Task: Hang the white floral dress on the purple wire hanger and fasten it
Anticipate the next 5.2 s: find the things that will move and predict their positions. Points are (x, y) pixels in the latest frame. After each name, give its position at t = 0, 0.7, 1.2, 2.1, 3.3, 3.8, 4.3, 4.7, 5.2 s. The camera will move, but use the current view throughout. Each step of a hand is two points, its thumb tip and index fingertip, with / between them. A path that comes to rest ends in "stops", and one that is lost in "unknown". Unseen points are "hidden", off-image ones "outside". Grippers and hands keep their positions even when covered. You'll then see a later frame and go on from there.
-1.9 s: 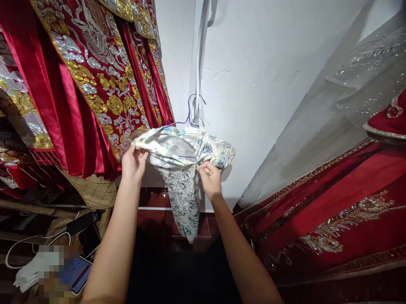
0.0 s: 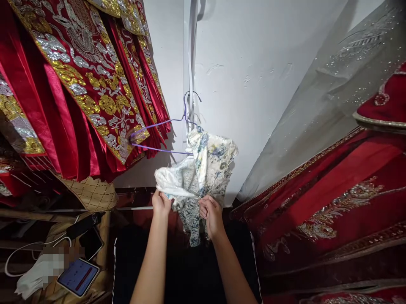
white floral dress: (195, 179) (196, 221) (185, 192) (186, 198) (185, 196) (195, 194) (190, 189) (188, 195) (186, 196)
purple wire hanger: (180, 131) (180, 131) (180, 131) (180, 131) (180, 131) (180, 131) (180, 131) (206, 138) (202, 139)
left hand: (161, 185)/(164, 178) (201, 199)/(203, 203) (181, 198)/(184, 196) (155, 185)/(149, 192) (161, 138)/(166, 139) (153, 141)/(157, 144) (151, 147)/(157, 144) (158, 141)/(160, 137) (151, 155)/(153, 157)
right hand: (200, 201)/(204, 208) (208, 195)/(190, 202) (192, 158)/(188, 160) (219, 163)/(209, 157) (213, 174)/(213, 169) (216, 166)/(217, 168) (209, 166)/(217, 170) (205, 168)/(212, 171) (207, 168)/(213, 172)

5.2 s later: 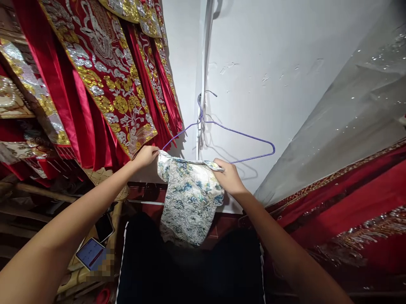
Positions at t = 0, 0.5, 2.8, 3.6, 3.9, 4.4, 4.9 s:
white floral dress: (190, 196) (192, 195) (199, 183) (184, 189) (168, 194) (209, 191) (201, 170)
purple wire hanger: (208, 139) (209, 139) (196, 122) (182, 136) (186, 150) (224, 119) (212, 123)
left hand: (160, 152)/(162, 154) (180, 136)/(184, 134) (172, 170)/(173, 171) (183, 161)/(189, 157) (143, 168)/(161, 161) (170, 134)/(172, 119) (186, 150)/(180, 145)
right hand: (213, 169)/(219, 174) (216, 171)/(217, 174) (249, 145)/(236, 146) (181, 211)/(172, 180) (224, 167)/(223, 151) (261, 134)/(255, 140) unknown

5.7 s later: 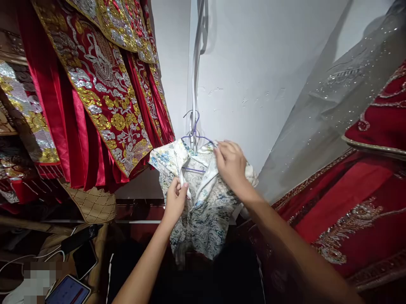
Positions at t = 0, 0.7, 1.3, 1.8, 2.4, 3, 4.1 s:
white floral dress: (202, 198) (188, 187) (191, 186) (198, 183) (198, 189) (182, 184) (194, 239)
left hand: (190, 184)/(185, 190) (191, 203)/(191, 206) (194, 220)/(195, 208) (198, 215)/(197, 218) (197, 152)/(200, 147) (140, 149)/(142, 150) (202, 209)/(205, 199)
right hand: (216, 150)/(211, 148) (193, 202)/(192, 215) (197, 213)/(197, 224) (198, 191)/(197, 202) (203, 151)/(201, 161) (193, 183)/(195, 191) (204, 198)/(186, 201)

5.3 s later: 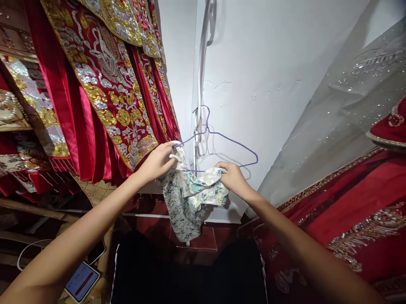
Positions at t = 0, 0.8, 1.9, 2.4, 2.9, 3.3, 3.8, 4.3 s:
white floral dress: (190, 194) (218, 188) hidden (194, 215) (190, 191) (190, 176) (187, 194) (204, 184)
purple wire hanger: (209, 147) (205, 137) hidden (201, 157) (189, 135) (185, 129) (202, 159) (191, 126)
left hand: (172, 158)/(174, 157) (197, 229)/(208, 220) unknown
right hand: (216, 174)/(211, 173) (241, 150)/(228, 160) unknown

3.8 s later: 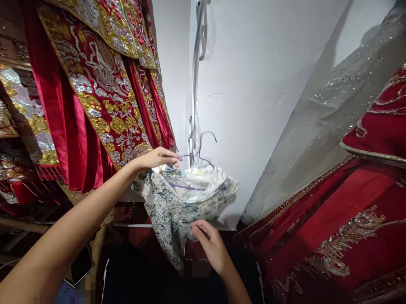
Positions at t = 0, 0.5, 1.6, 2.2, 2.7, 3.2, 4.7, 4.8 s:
white floral dress: (181, 203) (198, 191) (180, 197) (191, 190) (186, 193) (190, 193) (183, 193) (182, 192)
purple wire hanger: (195, 166) (185, 134) (186, 148) (182, 150) stops
left hand: (178, 162)/(182, 161) (172, 137)/(175, 134) (173, 148)/(174, 152) (168, 202)/(168, 194) (187, 216)/(188, 217) (183, 214)/(186, 216) (178, 159)/(180, 161) (175, 159)/(176, 159)
right hand: (193, 226)/(190, 229) (187, 240)/(184, 243) (190, 183)/(187, 195) (186, 209)/(183, 219) (185, 210)/(186, 226) (184, 215)/(181, 232) (182, 164)/(181, 176) (180, 166)/(180, 179)

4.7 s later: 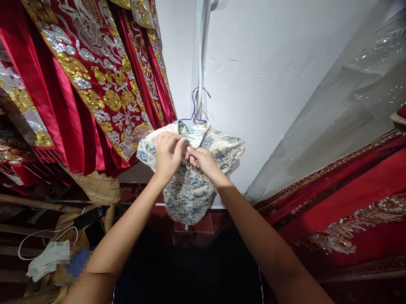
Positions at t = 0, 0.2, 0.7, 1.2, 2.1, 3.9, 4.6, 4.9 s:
white floral dress: (189, 176) (188, 175) (183, 176) (186, 176) (193, 200) (195, 187) (191, 220) (157, 224)
purple wire hanger: (193, 121) (193, 121) (193, 121) (193, 121) (193, 121) (193, 119) (168, 159) (186, 164)
left hand: (184, 140)/(185, 143) (180, 140)/(181, 141) (177, 134)/(179, 137) (141, 168)/(144, 161) (182, 197)/(175, 203) (157, 130)/(155, 130) (186, 146)/(190, 148) (199, 154)/(198, 144)
right hand: (187, 146)/(187, 159) (185, 148)/(186, 162) (182, 156)/(184, 165) (188, 184)/(190, 197) (202, 162)/(195, 156) (260, 139)/(231, 139) (198, 182)/(197, 153) (206, 179)/(214, 148)

